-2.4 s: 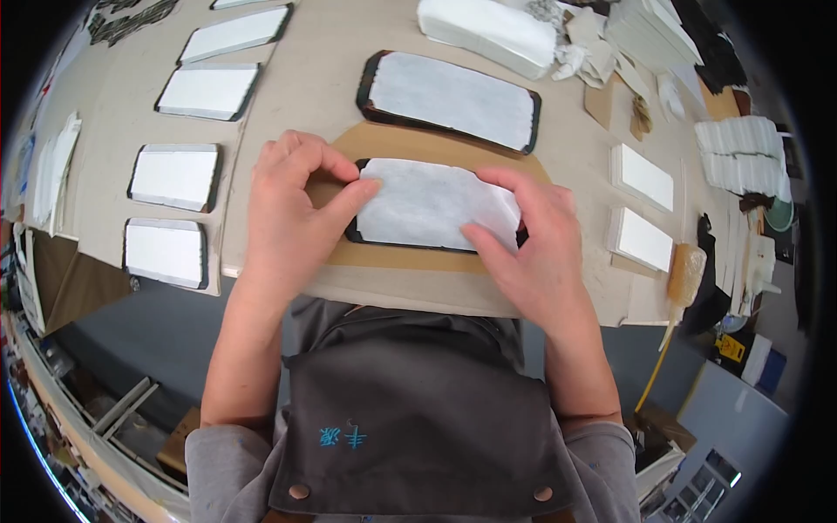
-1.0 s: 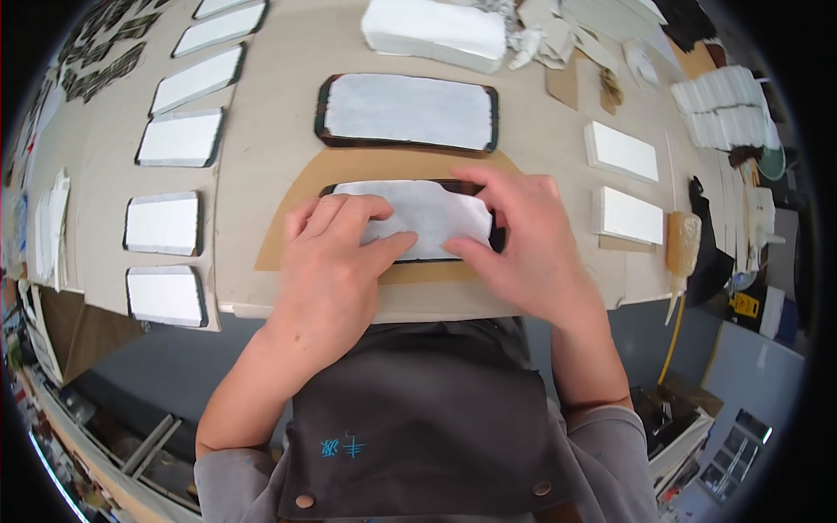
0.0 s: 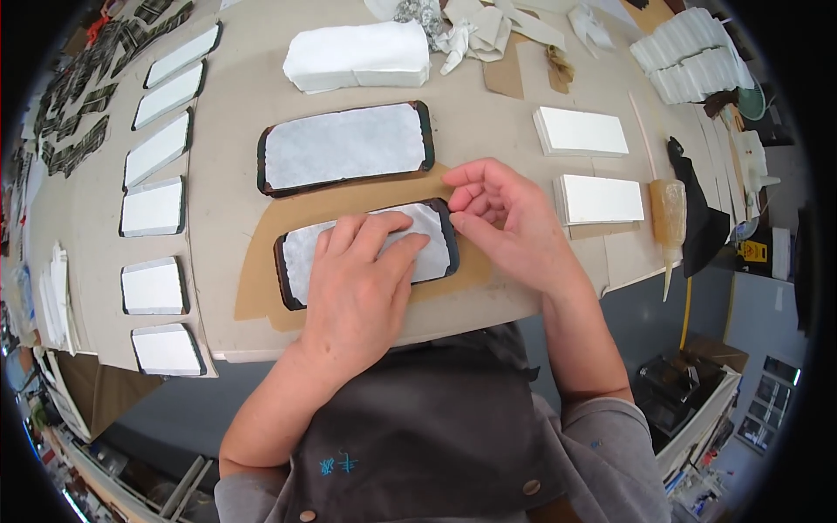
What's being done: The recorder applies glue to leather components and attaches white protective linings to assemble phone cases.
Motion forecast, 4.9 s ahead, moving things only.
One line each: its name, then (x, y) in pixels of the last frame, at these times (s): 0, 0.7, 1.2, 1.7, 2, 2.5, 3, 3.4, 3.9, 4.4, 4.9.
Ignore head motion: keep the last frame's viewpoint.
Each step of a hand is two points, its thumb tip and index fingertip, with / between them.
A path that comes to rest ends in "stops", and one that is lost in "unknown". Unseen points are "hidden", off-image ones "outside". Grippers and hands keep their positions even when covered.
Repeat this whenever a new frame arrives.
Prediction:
left hand: (402, 267)/(420, 240) (404, 265)/(414, 231) (366, 260)/(379, 243) (354, 279)/(363, 269) (321, 281)/(323, 277) (272, 285)/(270, 274) (291, 303)/(280, 278) (291, 306)/(301, 262) (359, 321)/(347, 257) (384, 340)/(377, 271) (581, 235)/(618, 184)
right hand: (457, 218)/(450, 185) (463, 226)/(451, 184) (468, 207)/(460, 171) (433, 261)/(433, 255) (389, 275)/(387, 271) (375, 277)/(370, 266) (358, 281)/(338, 267) (366, 284)/(332, 266) (411, 268)/(387, 252) (429, 264)/(412, 250) (632, 223)/(650, 205)

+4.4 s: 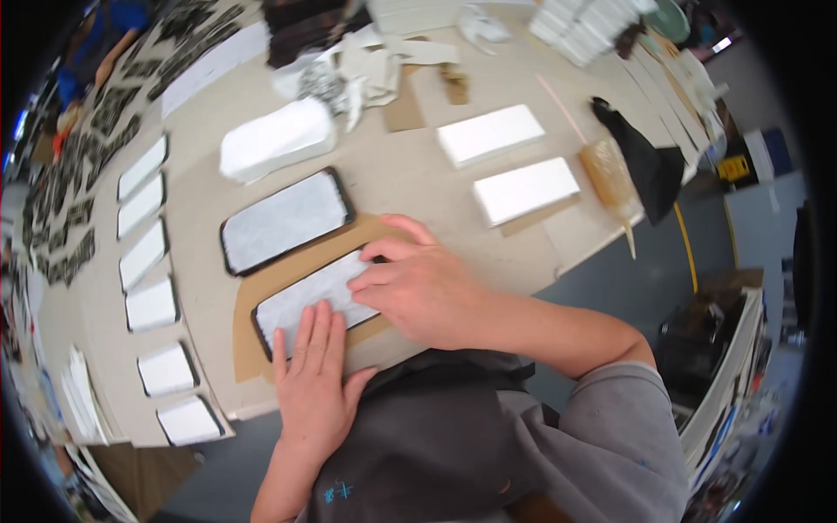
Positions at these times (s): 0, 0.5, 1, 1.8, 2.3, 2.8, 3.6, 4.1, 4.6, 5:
white rectangular card: (526, 188) (526, 188) (537, 185) (550, 143) (429, 169) (323, 272) (320, 305) (299, 317) stops
left hand: (365, 373)/(341, 316) (513, 233)/(532, 174) (517, 209)/(512, 160) (538, 186)/(512, 128) (454, 238)/(373, 164) (278, 347)/(229, 321) (285, 357)/(246, 330) (284, 360)/(245, 318) (283, 364)/(249, 319) (280, 361)/(253, 317)
right hand: (382, 299)/(364, 291) (578, 202)/(589, 178) (560, 213)/(580, 176) (551, 218)/(558, 201) (446, 264)/(462, 212) (386, 291)/(372, 260) (374, 310)/(347, 281) (369, 308)/(338, 278) stops

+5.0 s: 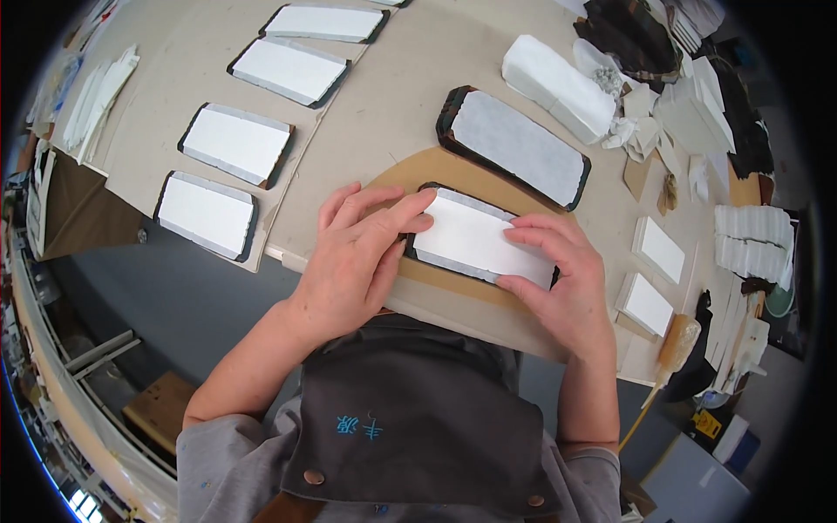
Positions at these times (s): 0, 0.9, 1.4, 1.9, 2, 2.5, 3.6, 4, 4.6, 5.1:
left hand: (386, 246)/(422, 189) (479, 272)/(530, 200) (492, 270)/(528, 235) (502, 269)/(533, 254) (499, 269)/(532, 252) (504, 268)/(531, 244) (506, 265)/(530, 233) (464, 270)/(494, 247) (635, 258)/(661, 219) (645, 244)/(649, 206)
right hand: (508, 282)/(516, 237) (567, 274)/(584, 249) (545, 264)/(550, 252) (543, 263)/(553, 246) (539, 257)/(552, 242) (544, 277)/(550, 261) (538, 270)/(549, 251) (549, 248)/(568, 227) (654, 299)/(663, 296) (643, 290)/(654, 278)

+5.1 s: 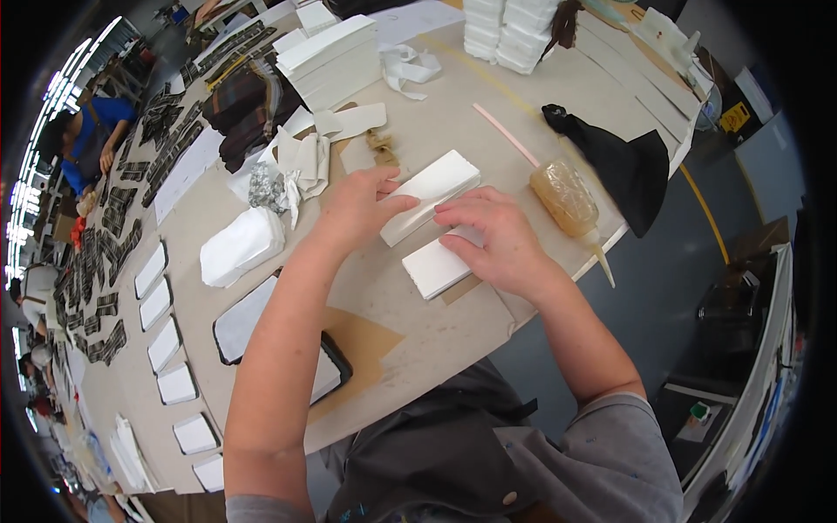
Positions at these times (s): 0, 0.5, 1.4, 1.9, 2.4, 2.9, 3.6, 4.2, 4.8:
white rectangular card: (429, 187) (417, 171) (224, 239) (249, 309) (253, 318) (255, 316) (246, 325) (253, 323) (266, 312)
left hand: (415, 206)/(393, 172) (402, 201)/(377, 155) (224, 312)/(187, 276) (239, 354)/(218, 330) (243, 356)/(218, 330) (244, 356)/(218, 330) (240, 364)/(210, 328) (247, 349)/(247, 329) (247, 348)/(243, 332)
right hand: (450, 240)/(444, 220) (447, 232)/(433, 198) (229, 262)/(228, 239) (271, 319)/(255, 303) (273, 325)/(255, 309) (278, 322)/(257, 307) (277, 325)/(255, 311) (267, 320)/(246, 305) (311, 275)/(310, 268)

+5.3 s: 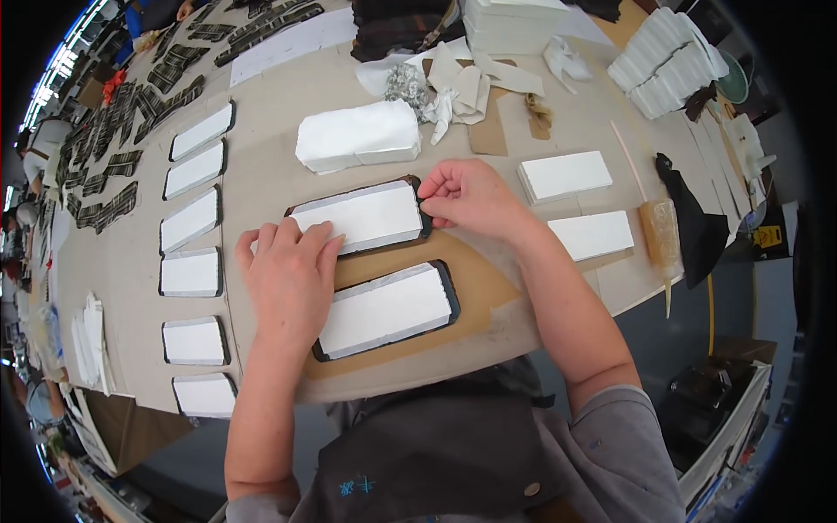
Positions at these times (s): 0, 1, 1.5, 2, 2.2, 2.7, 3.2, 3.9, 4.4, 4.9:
white rectangular card: (362, 217) (358, 221) (357, 222) (364, 218) (365, 221) (363, 220) (364, 220) (359, 221) (361, 218) (345, 220)
left hand: (333, 240)/(324, 230) (396, 218)/(390, 201) (403, 210)/(390, 196) (332, 244)/(338, 222) (332, 248)/(338, 227) (335, 248)/(338, 226) (335, 250)/(340, 228) (272, 248)/(275, 223) (286, 259)/(286, 233) (300, 260)/(284, 234)
right hand: (424, 206)/(425, 199) (421, 207)/(423, 197) (419, 209)/(423, 200) (421, 211)/(426, 203) (423, 218)/(428, 204) (422, 205)/(420, 179) (426, 185)/(421, 176) (422, 203)/(417, 189) (420, 200)/(416, 193) (322, 220)/(323, 219)

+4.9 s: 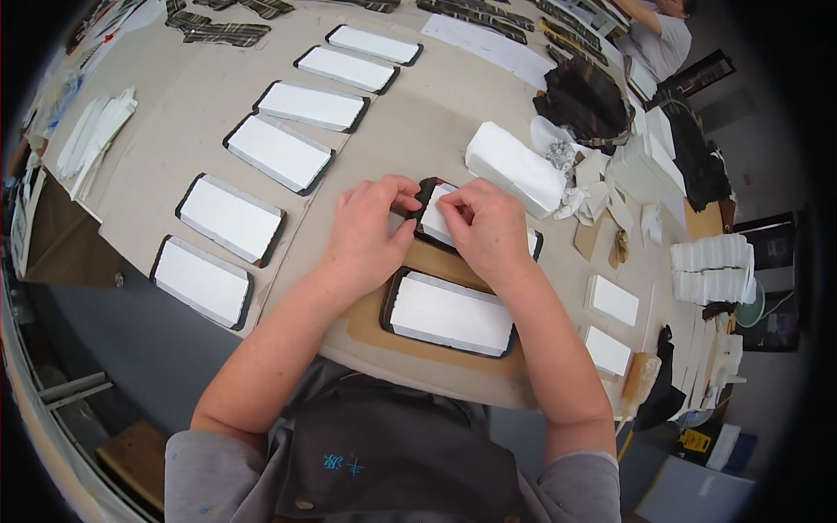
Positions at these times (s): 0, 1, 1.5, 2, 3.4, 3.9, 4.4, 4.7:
white rectangular card: (468, 222) (478, 230) (478, 230) (478, 230) (478, 226) (475, 230) (479, 218) (450, 191)
dark leather panel with lining: (471, 225) (471, 225) (471, 225) (471, 225) (470, 224) (467, 227) (471, 218) (489, 216)
left hand: (405, 223)/(414, 192) (490, 269)/(506, 253) (482, 269)/(494, 245) (484, 266)/(492, 244) (484, 262)/(487, 249) (477, 270)/(483, 258) (488, 259)/(489, 233) (490, 235)/(485, 219)
right hand: (448, 207)/(449, 206) (541, 246)/(538, 244) (528, 250)/(527, 258) (525, 252)/(526, 262) (531, 247)/(530, 253) (535, 245)/(537, 225) (540, 239)/(532, 226) (531, 239)/(523, 226)

